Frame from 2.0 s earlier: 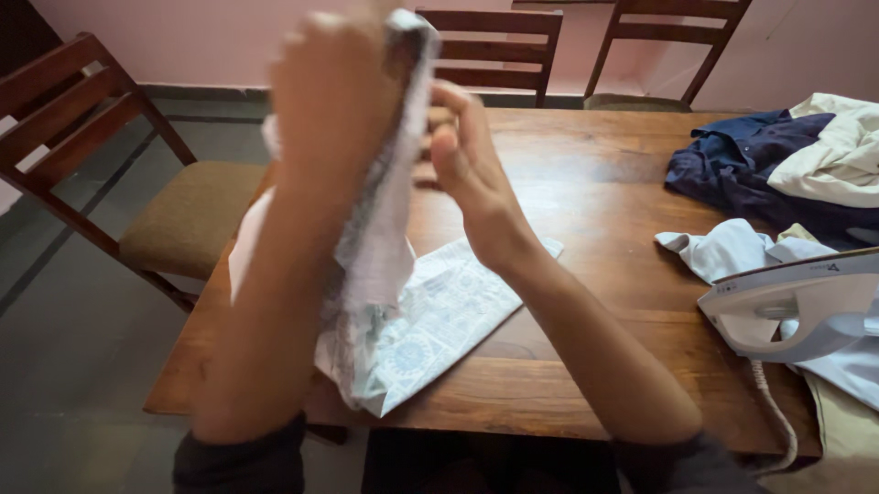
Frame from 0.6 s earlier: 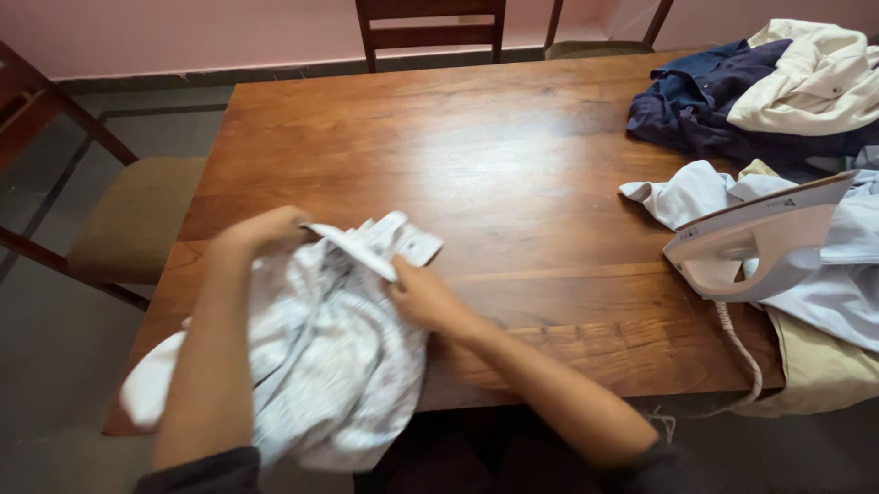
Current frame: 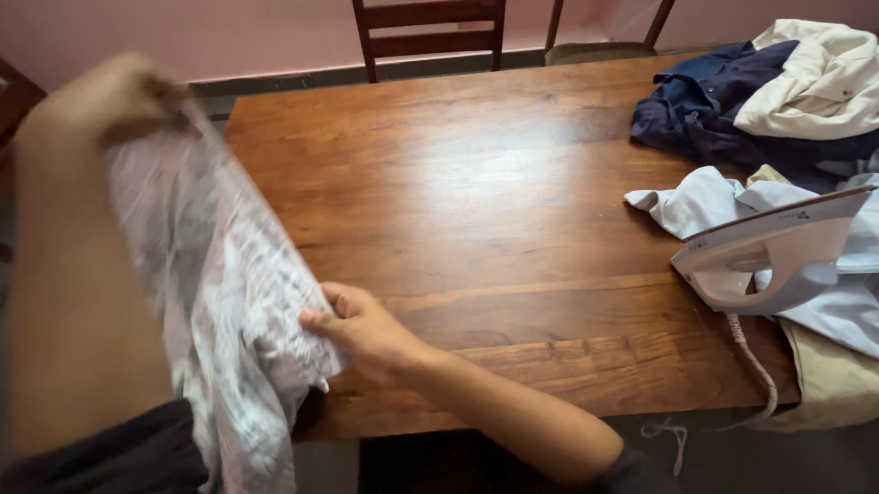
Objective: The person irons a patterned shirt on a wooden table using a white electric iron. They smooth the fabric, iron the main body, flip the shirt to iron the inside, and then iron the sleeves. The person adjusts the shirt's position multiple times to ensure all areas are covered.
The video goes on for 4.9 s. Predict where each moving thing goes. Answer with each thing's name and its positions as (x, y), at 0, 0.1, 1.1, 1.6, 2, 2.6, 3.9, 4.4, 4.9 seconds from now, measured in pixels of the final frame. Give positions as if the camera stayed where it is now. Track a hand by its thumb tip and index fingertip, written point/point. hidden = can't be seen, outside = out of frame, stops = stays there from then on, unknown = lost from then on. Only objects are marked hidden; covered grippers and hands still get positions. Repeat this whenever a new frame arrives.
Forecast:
white and blue patterned shirt: (227, 295) (242, 280) (324, 290) (326, 287) (341, 285) (337, 281) (341, 297) (352, 302) (346, 302)
white and blue electric iron: (769, 257) (769, 257) (769, 257) (769, 257) (769, 257) (769, 257) (540, 304) (549, 320) (541, 353)
left hand: (190, 129)/(196, 106) (212, 91)/(219, 63) (470, 168)/(460, 144) (455, 147)/(446, 146) (457, 147)/(461, 146) (482, 322)/(473, 298) (465, 378)/(470, 369) (490, 372)/(488, 346) (472, 396)/(477, 372)
right hand: (303, 312)/(288, 303) (315, 303)/(301, 291) (493, 344)/(507, 293) (471, 362)/(468, 335) (485, 372)/(477, 344) (747, 288)/(815, 278) (544, 278)/(550, 260) (552, 309)/(558, 272) (537, 323)/(539, 289)

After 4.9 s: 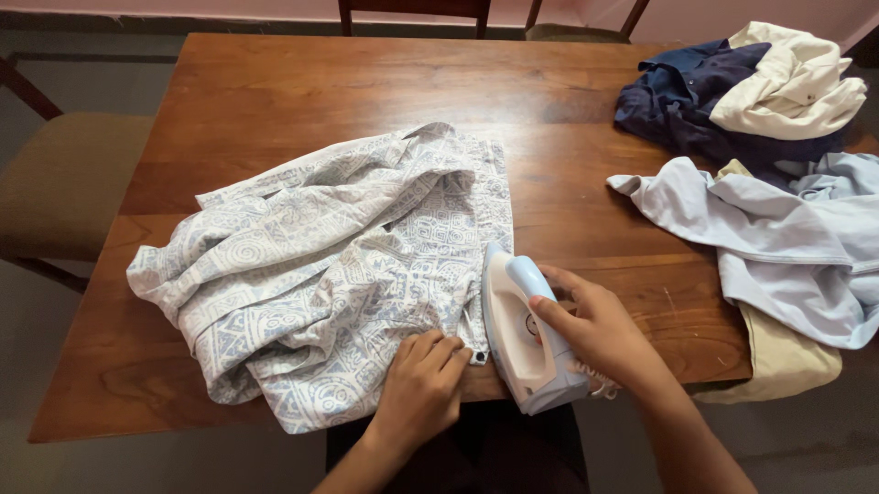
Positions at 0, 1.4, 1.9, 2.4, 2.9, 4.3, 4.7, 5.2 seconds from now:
white and blue electric iron: (530, 332) (517, 286) (513, 260) (508, 231) (502, 206) (495, 172) (500, 184) (505, 212)
left hand: (459, 373)/(466, 350) (474, 384)/(470, 365) (473, 382)/(470, 366) (475, 377)/(474, 362) (474, 374)/(474, 360) (476, 379)/(478, 359) stops
right hand: (533, 302)/(533, 268) (519, 244)/(528, 234) (514, 217)/(520, 207) (508, 189)/(514, 182) (500, 164)/(508, 159) (494, 130)/(502, 129) (500, 143)/(507, 142) (507, 167)/(514, 167)

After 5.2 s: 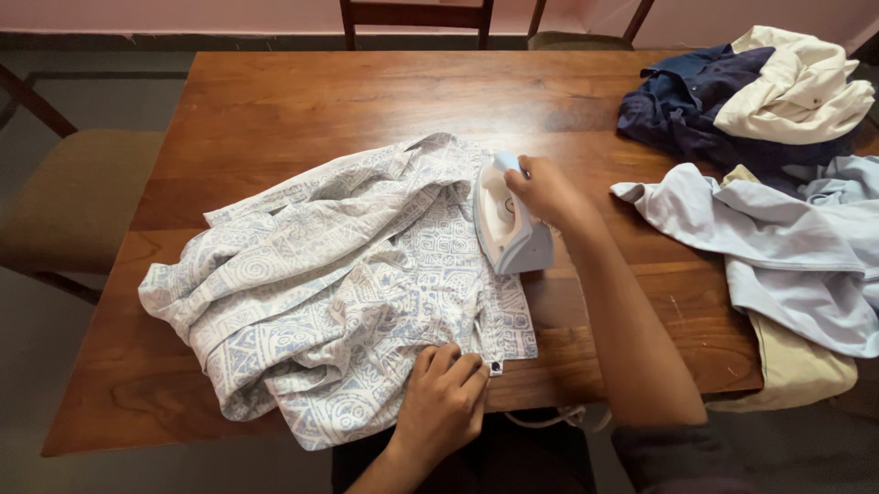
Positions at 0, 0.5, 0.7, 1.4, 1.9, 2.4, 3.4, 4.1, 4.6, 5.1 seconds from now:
white and blue patterned shirt: (339, 284) (340, 285) (340, 286) (341, 282) (355, 282) (346, 283) (344, 281) (339, 265) (340, 252) (345, 235)
white and blue electric iron: (508, 220) (519, 249) (522, 261) (522, 293) (524, 302) (513, 311) (507, 346) (498, 253) (485, 198) (468, 165)
left hand: (486, 386)/(486, 370) (485, 387)/(487, 370) (485, 387)/(487, 371) (484, 385)/(484, 370) (440, 350)/(435, 337) (375, 229)/(368, 204) (366, 220)/(368, 203) (359, 198)/(363, 184) (362, 183)/(362, 170) (363, 165)/(364, 155)
right hand: (508, 176)/(516, 175) (518, 207)/(526, 204) (521, 217)/(529, 211) (523, 247)/(527, 237) (522, 256)/(530, 256) (509, 268)/(513, 261) (505, 307)/(515, 285) (494, 211)/(504, 207) (481, 156)/(493, 155) (463, 120)/(474, 122)

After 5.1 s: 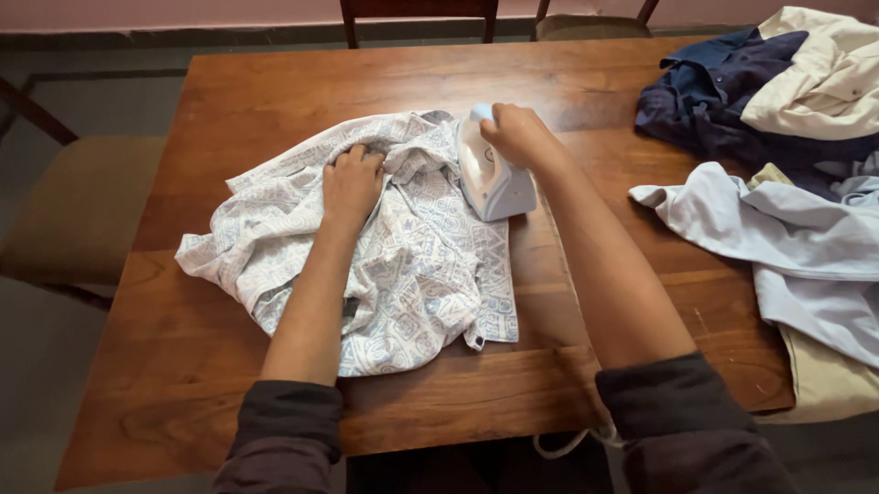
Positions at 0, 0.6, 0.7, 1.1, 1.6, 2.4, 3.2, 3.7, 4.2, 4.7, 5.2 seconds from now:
white and blue patterned shirt: (364, 243) (357, 239) (356, 237) (356, 239) (355, 241) (348, 233) (341, 227) (357, 230) stops
white and blue electric iron: (492, 167) (493, 157) (492, 153) (492, 135) (495, 135) (492, 182) (509, 265) (549, 258) (566, 168) (594, 101) (620, 120)
left hand: (382, 170)/(382, 159) (495, 323)/(494, 275) (495, 334)/(493, 285) (491, 289)/(493, 253) (455, 141)/(457, 144) (441, 142)/(451, 126) (434, 138)/(444, 119) (465, 189)/(465, 183) (502, 322)/(492, 301) (505, 310)/(493, 304) (496, 308)/(493, 308)
right hand: (486, 122)/(497, 122) (485, 112)/(494, 112) (485, 111)/(495, 111) (486, 93)/(497, 95) (490, 89)/(504, 74) (484, 132)/(498, 115) (503, 221)/(519, 202) (548, 223)/(560, 201) (577, 140)/(592, 115) (611, 111)/(635, 80) (621, 165)/(642, 133)

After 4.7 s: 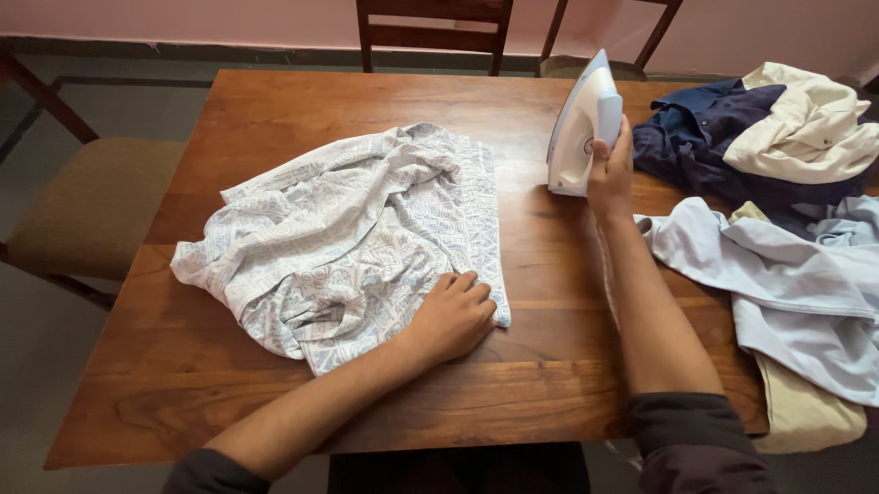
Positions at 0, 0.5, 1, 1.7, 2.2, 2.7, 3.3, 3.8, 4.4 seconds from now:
white and blue patterned shirt: (354, 244) (353, 242) (353, 239) (329, 172) (262, 124) (337, 172) (315, 223) (300, 237) (305, 240)
white and blue electric iron: (584, 130) (608, 149) stops
left hand: (492, 320)/(481, 314) (483, 318)/(481, 318) (480, 272)/(475, 270) unknown
right hand: (598, 139)/(620, 113) (607, 190)/(626, 162) (591, 204)/(665, 174) (408, 166)/(420, 149) (295, 171)/(282, 129) (387, 159)/(383, 139) (469, 247)/(470, 238) (480, 276)/(505, 234) (588, 177)/(633, 164)

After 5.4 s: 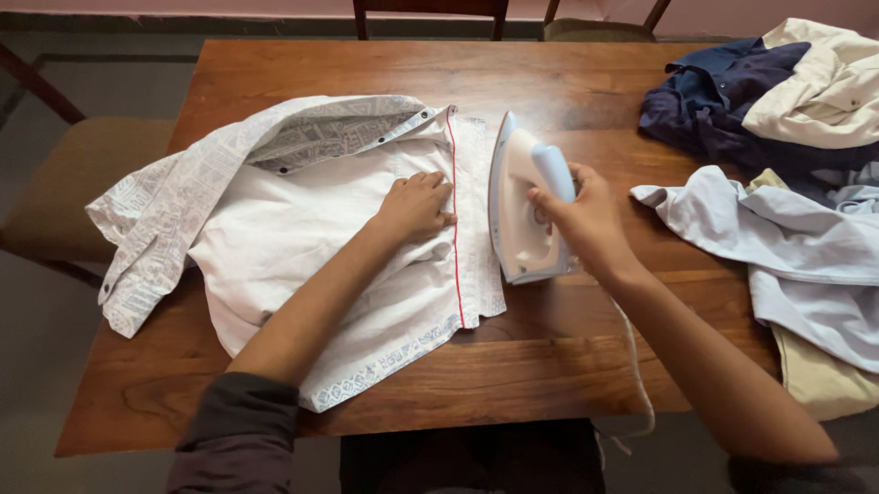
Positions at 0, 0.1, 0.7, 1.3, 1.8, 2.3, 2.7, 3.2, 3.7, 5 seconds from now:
white and blue electric iron: (529, 202) (521, 221) (496, 272) (497, 279) (492, 247) (489, 222) (489, 204) (487, 178) (485, 158) (478, 151)
right hand: (532, 192)/(545, 176) (523, 207)/(543, 172) (491, 243)/(503, 212) (485, 240)/(495, 218) (480, 201)/(489, 186) (474, 180)/(476, 170) (474, 162)/(477, 151) (474, 139)/(476, 130) (473, 117)/(474, 110) (465, 111)/(462, 108)

